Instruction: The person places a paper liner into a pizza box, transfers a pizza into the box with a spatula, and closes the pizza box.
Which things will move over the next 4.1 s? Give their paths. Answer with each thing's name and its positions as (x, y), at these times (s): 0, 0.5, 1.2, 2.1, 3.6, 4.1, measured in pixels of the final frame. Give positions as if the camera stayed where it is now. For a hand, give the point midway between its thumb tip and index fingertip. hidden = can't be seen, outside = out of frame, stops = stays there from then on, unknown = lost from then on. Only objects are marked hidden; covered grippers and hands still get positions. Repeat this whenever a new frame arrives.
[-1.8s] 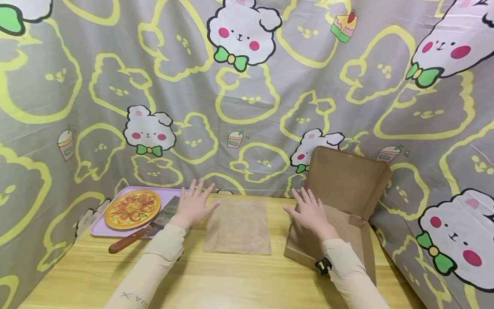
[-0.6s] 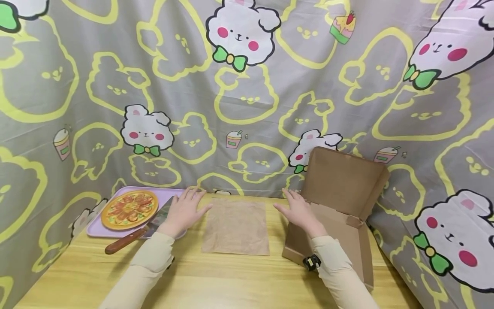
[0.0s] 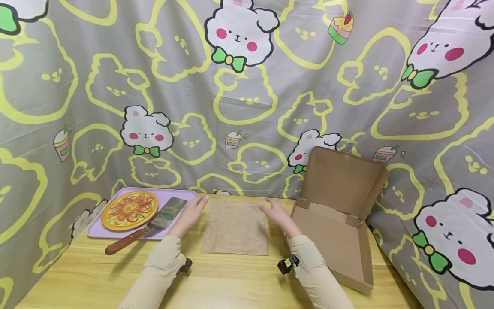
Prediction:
brown paper liner: (235, 227) (235, 227) (236, 227) (234, 226) (265, 207) (290, 207)
left hand: (207, 196) (205, 202) (205, 212) (205, 217) (233, 197) (258, 206)
right hand: (263, 202) (261, 209) (266, 212) (265, 217) (295, 205) (322, 205)

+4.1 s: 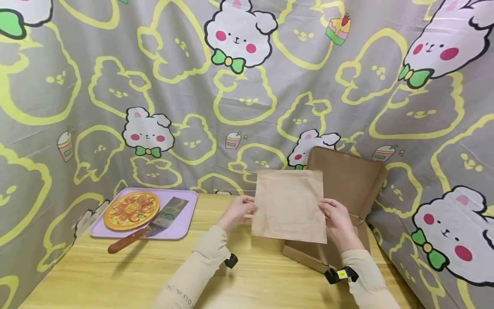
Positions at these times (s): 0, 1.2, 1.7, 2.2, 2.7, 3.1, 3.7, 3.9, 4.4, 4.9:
brown paper liner: (289, 206) (327, 227) (326, 233) (325, 240) stops
left hand: (258, 205) (293, 226) (290, 231) (290, 232) (296, 231) (302, 225) (313, 221) (314, 226) (312, 230) (312, 226)
right hand: (322, 204) (359, 232) (361, 238) unknown

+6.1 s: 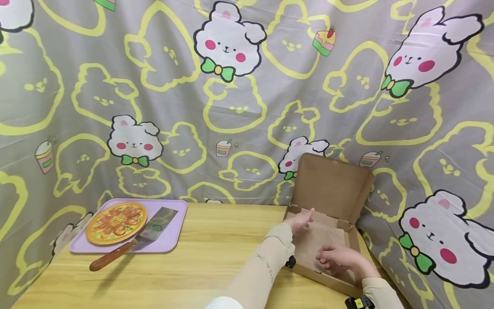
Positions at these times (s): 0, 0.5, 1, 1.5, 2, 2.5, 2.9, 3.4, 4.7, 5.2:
left hand: (315, 217) (308, 215) (309, 210) (310, 205) (292, 204) (266, 208) (249, 212) (221, 215) (173, 213) (138, 210)
right hand: (320, 260) (332, 264) (334, 263) (334, 255) (334, 244) (319, 235) (302, 229) (280, 227) (234, 235) (211, 242)

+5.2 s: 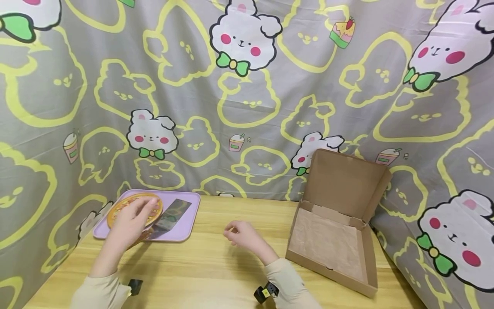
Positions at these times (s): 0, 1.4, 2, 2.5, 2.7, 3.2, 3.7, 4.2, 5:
metal spatula with wooden handle: (154, 228) (154, 228) (152, 229) (167, 226) (170, 226) (175, 227) (179, 224) (184, 210) (180, 209)
left hand: (155, 201) (88, 208) (87, 209) (96, 208) (101, 206) (113, 202) (131, 195) (161, 200) (180, 212)
right hand: (223, 234) (136, 244) (131, 244) (146, 239) (150, 238) (159, 240) (169, 244) (178, 236) (179, 238)

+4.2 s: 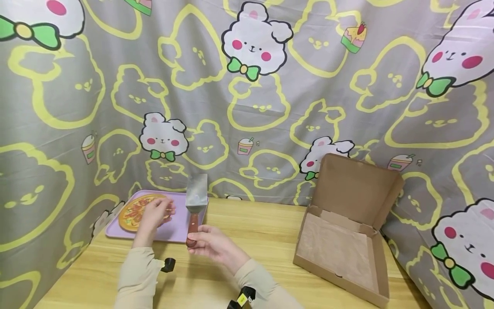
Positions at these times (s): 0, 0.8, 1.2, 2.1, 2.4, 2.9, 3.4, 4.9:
metal spatula with wooden handle: (195, 211) (191, 210) (190, 203) (197, 195) (198, 195) (202, 195) (207, 189) (232, 201)
left hand: (171, 201) (189, 213) (187, 208) (197, 203) (198, 204) (199, 202) (181, 204) (107, 223)
right hand: (188, 237) (188, 238) (195, 232) (212, 219) (213, 218) (217, 216) (225, 210) (255, 214)

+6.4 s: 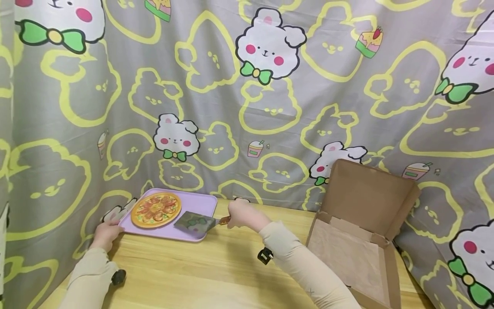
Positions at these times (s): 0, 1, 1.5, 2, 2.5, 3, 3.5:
metal spatula with wooden handle: (211, 224) (204, 228) (197, 222) (194, 219) (186, 216) (182, 220) (180, 218)
right hand: (233, 226) (221, 229) (212, 218) (210, 213) (200, 212) (192, 225) (189, 226)

